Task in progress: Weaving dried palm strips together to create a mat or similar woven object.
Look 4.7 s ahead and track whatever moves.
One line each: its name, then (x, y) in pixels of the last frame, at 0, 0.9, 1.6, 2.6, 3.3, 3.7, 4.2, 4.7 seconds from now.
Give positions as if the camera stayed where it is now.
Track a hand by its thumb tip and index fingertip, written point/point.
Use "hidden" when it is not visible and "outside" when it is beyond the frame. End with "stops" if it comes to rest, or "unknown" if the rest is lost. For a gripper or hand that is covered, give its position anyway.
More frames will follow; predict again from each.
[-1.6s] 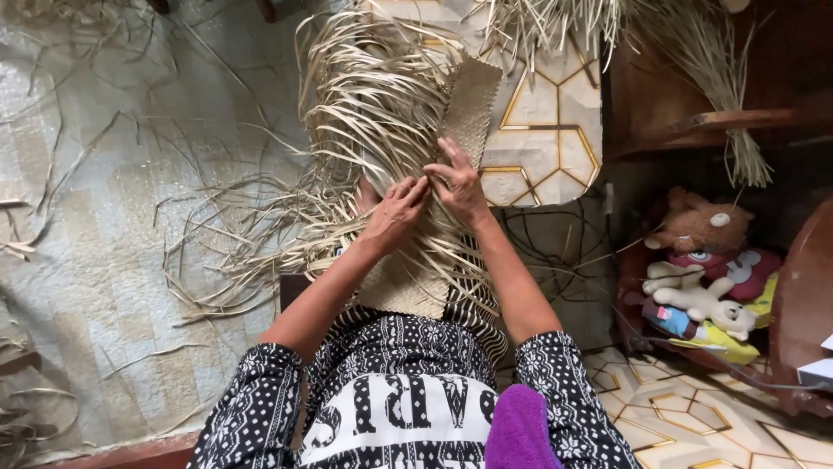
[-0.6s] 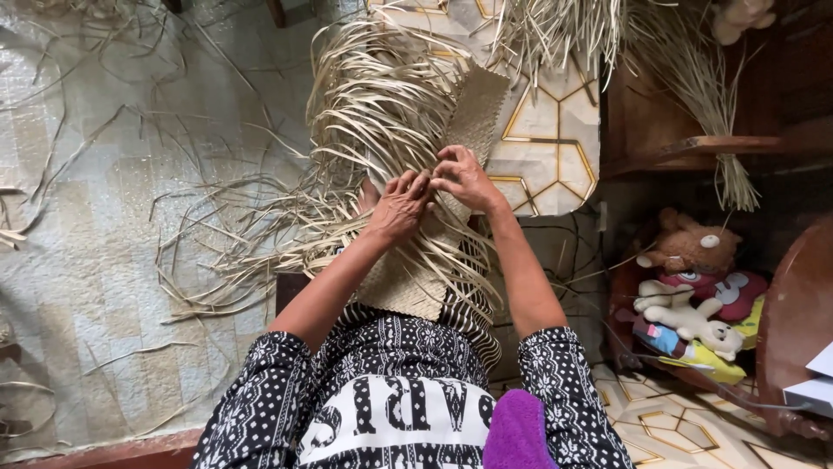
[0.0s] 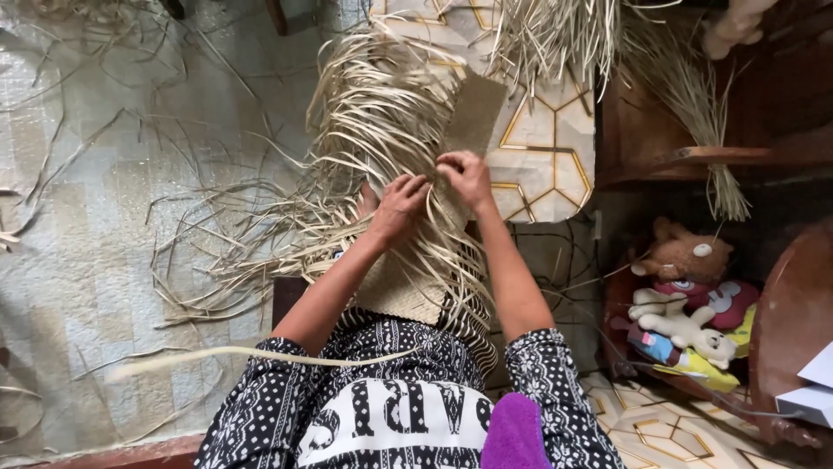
left hand: (429, 208)/(432, 186) (333, 236)/(328, 231) (348, 193)/(355, 193) (393, 210)/(397, 206) (394, 205)/(396, 205) (394, 201)/(396, 199) (398, 205)/(404, 202) (400, 197)/(396, 203)
right hand: (438, 171)/(439, 161) (428, 182)/(441, 163) (426, 182)/(440, 165) (426, 184)/(428, 173) (404, 223)/(405, 218) (399, 214)/(408, 216) (389, 190)/(398, 176) (405, 200)/(411, 202)

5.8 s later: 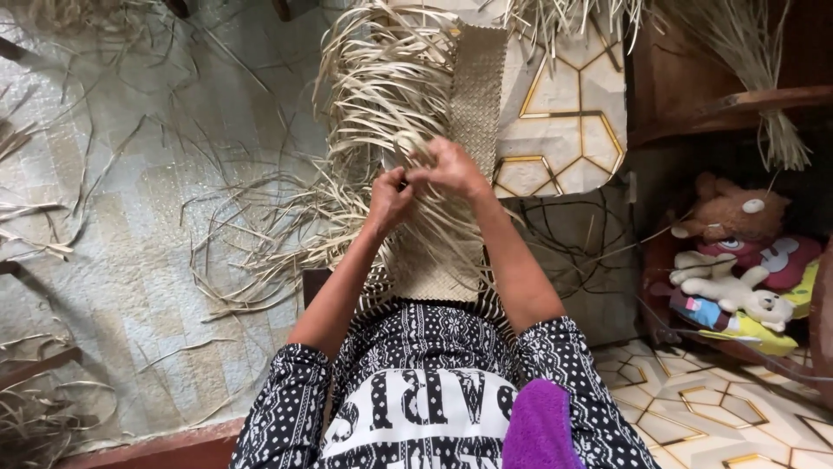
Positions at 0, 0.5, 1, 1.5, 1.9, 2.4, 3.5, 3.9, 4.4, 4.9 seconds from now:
left hand: (416, 186)/(416, 186) (428, 179)/(427, 179) (426, 184)/(427, 184) (426, 186)/(422, 187) (431, 176)/(430, 178) (432, 181)/(433, 183) (433, 170)/(435, 176) (440, 177)/(437, 179) (436, 172)/(426, 178) (442, 167)/(436, 173)
right hand: (403, 192)/(416, 170) (422, 187)/(444, 198) (425, 196)/(434, 200) (414, 176)/(421, 160) (428, 183)/(437, 180) (427, 174)/(430, 174) (440, 186)/(446, 191) (419, 169)/(431, 161) (442, 190)/(450, 178) (450, 173)/(460, 177)

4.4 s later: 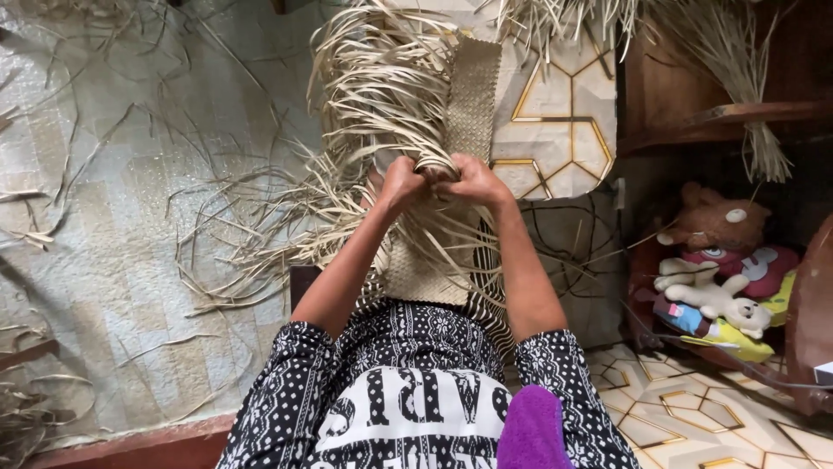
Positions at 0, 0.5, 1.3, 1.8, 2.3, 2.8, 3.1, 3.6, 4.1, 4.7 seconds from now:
left hand: (431, 174)/(421, 180) (438, 170)/(431, 176) (434, 171)/(435, 172) (432, 165)/(434, 168) (438, 171)/(437, 177) (433, 168)/(435, 173) (436, 167)/(438, 167) (437, 173)/(439, 168) (435, 177)/(443, 161) (429, 180)/(436, 169)
right hand: (437, 193)/(446, 181) (445, 177)/(455, 180) (443, 172)/(437, 159) (463, 175)/(466, 175) (453, 189)/(449, 181) (424, 168)/(429, 145) (433, 173)/(437, 148) (435, 183)/(441, 161) (641, 200)/(662, 160) (427, 218)/(434, 212)

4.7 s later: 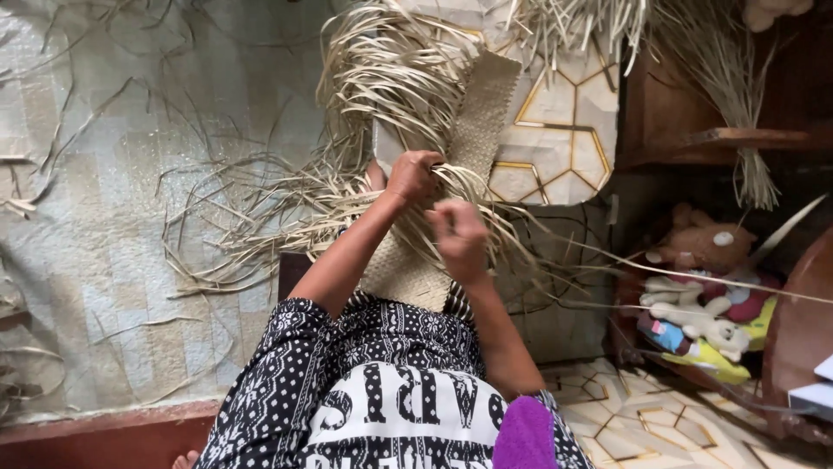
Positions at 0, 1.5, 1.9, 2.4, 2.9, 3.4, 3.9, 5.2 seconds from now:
right hand: (433, 214)/(440, 208) (409, 219)/(447, 179) (442, 231)/(468, 195) (469, 195)/(466, 183) (445, 170)/(442, 169) (442, 185)/(449, 176) (373, 309)/(359, 306) (437, 164)/(450, 159)

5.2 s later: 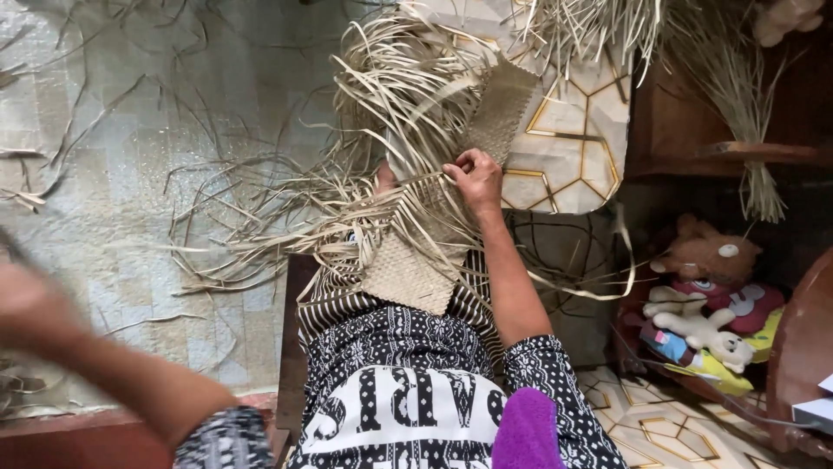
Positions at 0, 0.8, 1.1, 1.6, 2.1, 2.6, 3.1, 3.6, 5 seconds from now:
right hand: (444, 172)/(457, 167) (437, 172)/(436, 169) (422, 175)/(417, 169) (416, 210)/(417, 212) (419, 197)/(433, 220) (409, 174)/(405, 172) (415, 191)/(419, 179) (424, 193)/(440, 205) (432, 189)/(445, 205)

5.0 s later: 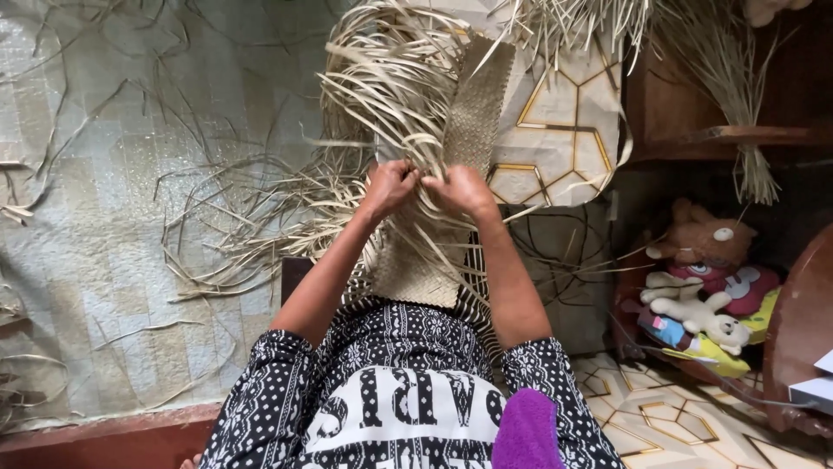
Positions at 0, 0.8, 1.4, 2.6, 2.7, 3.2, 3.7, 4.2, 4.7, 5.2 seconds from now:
left hand: (421, 178)/(420, 181) (419, 182)/(419, 183) (427, 178)/(428, 182) (436, 174)/(434, 180) (436, 174)/(435, 180) (430, 178)/(434, 176) (446, 170)/(439, 173) (448, 170)/(446, 174) (446, 178)/(444, 178) (440, 173)/(443, 177)
right hand: (423, 186)/(437, 201) (409, 185)/(421, 172) (427, 179)/(436, 197) (437, 184)/(454, 187) (434, 179)/(446, 180) (424, 177)/(438, 164) (450, 172)/(458, 176) (450, 178)/(448, 183) (443, 164)/(442, 161) (445, 185)/(453, 182)

